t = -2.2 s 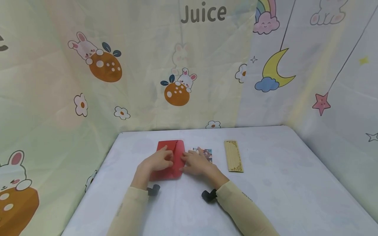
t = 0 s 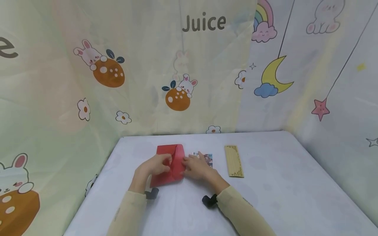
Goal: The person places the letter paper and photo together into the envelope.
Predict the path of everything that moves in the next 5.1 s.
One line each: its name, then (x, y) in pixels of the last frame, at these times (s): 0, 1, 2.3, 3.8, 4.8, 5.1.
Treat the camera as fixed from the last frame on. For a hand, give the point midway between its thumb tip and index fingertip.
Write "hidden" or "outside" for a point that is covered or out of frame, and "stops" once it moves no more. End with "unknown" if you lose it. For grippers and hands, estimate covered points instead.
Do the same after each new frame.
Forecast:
colorful photo: (202, 164) (201, 164) (201, 165) (190, 154) (183, 160) (181, 162)
right hand: (181, 168) (197, 162) (203, 159) (196, 151) (188, 158) (186, 159)

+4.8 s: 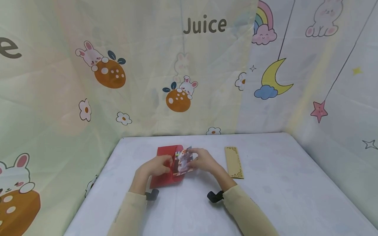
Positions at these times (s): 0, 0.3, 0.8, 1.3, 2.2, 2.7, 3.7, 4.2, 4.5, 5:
colorful photo: (184, 161) (182, 163) (180, 163) (179, 164) (177, 166) (176, 167) stops
right hand: (188, 158) (186, 159) (186, 160) (183, 161) (178, 165) (177, 166) (173, 169) stops

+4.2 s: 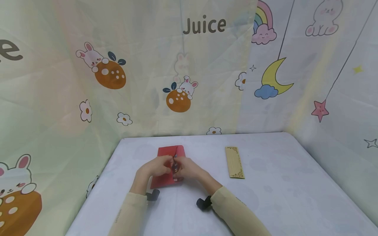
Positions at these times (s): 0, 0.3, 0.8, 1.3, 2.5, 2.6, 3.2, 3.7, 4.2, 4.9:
right hand: (172, 172) (172, 172) (172, 170) (172, 171) (175, 171) (176, 169) (186, 156) (196, 151) (201, 150) (208, 147)

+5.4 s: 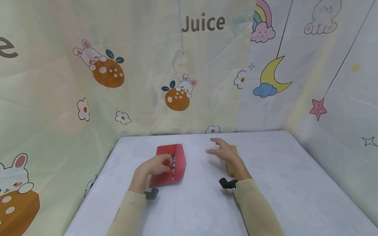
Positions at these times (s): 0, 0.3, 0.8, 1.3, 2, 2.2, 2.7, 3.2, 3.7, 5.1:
folded tan letter paper: (233, 161) (233, 161) (233, 161) (233, 161) (234, 161) (234, 161) (233, 161) (233, 161) (232, 159) (224, 153)
right hand: (211, 145) (212, 145) (218, 145) (224, 146) (231, 150) (232, 150) (233, 150) (233, 151) (230, 151) (227, 146)

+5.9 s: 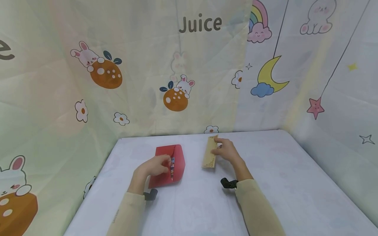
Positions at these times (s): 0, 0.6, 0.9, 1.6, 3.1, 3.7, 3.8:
folded tan letter paper: (210, 152) (208, 153) (206, 153) (200, 155) (192, 157) (187, 160) (186, 160)
right hand: (215, 145) (212, 146) (210, 146) (203, 148) (195, 151) (190, 154) (190, 154)

